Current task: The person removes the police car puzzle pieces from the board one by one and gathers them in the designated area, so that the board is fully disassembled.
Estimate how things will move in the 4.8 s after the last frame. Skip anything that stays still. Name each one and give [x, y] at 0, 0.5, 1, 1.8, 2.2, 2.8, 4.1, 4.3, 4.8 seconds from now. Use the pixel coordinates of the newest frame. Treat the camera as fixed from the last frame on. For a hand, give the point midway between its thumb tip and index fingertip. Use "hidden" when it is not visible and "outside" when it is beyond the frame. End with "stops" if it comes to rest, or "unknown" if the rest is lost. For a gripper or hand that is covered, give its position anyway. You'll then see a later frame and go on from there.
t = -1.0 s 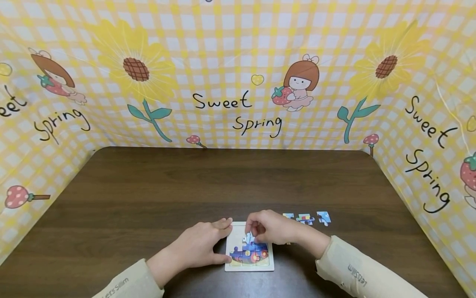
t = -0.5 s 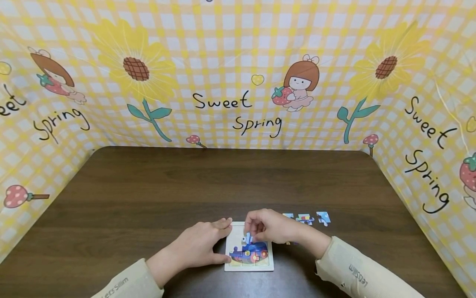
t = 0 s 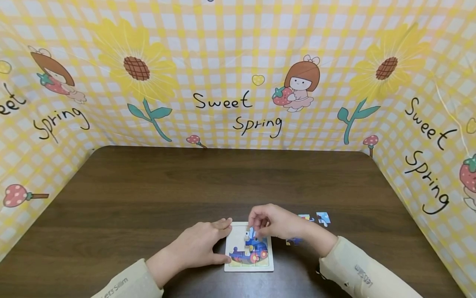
blue puzzle piece with police car window: [250, 241] [265, 237] [283, 235] [313, 235] stops
right hand: [245, 231] [258, 226] [275, 224] [303, 224] [303, 227] [304, 222] [252, 240] [251, 242] [250, 244]

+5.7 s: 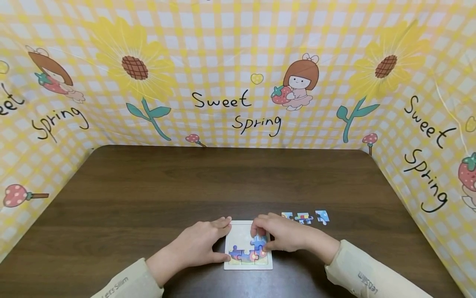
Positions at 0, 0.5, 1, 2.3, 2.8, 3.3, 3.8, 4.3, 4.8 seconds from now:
light blue puzzle edge piece: [258, 243] [258, 243] [258, 239] [298, 218] [321, 223] [329, 230] [330, 234] [336, 234] [333, 236]
right hand: [249, 242] [250, 239] [250, 235] [289, 215] [313, 218] [318, 226] [320, 230] [325, 229] [323, 230]

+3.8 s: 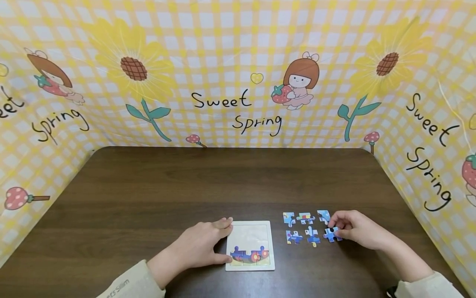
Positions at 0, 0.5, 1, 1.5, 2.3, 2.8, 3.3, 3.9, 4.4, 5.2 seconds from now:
right hand: [321, 230] [327, 229] [325, 230] [304, 221] [240, 233] [233, 246] stops

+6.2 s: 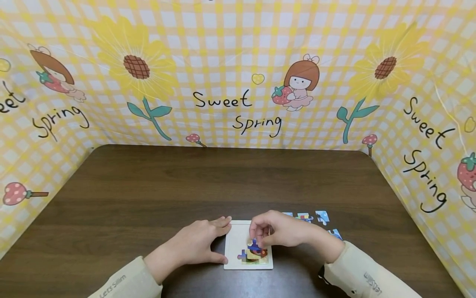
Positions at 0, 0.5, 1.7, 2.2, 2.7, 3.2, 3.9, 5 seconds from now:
blue and yellow car-front corner puzzle piece: [254, 250] [274, 249] [296, 255] [295, 259] stops
right hand: [247, 242] [267, 242] [288, 246] [275, 238] [248, 242] [246, 253] [247, 252] [243, 254]

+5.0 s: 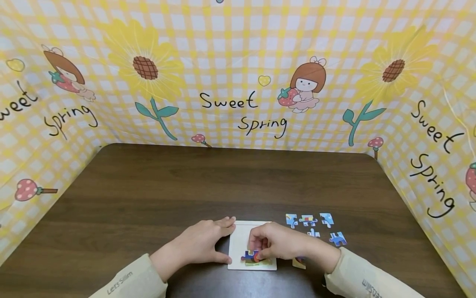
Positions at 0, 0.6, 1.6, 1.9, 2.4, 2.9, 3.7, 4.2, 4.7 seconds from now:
blue puzzle edge piece with red wheel: [252, 257] [261, 254] [301, 250] [311, 255] [322, 259] stops
right hand: [247, 254] [256, 250] [294, 246] [304, 249] [313, 254] [317, 248] [272, 238] [259, 247] [258, 247]

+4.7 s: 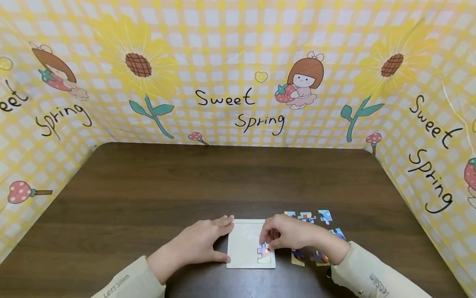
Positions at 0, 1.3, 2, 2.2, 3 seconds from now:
corner puzzle piece with red wheel: [264, 253] [274, 243] [312, 236] [323, 237] hidden
right hand: [257, 245] [265, 237] [301, 229] [312, 229] unknown

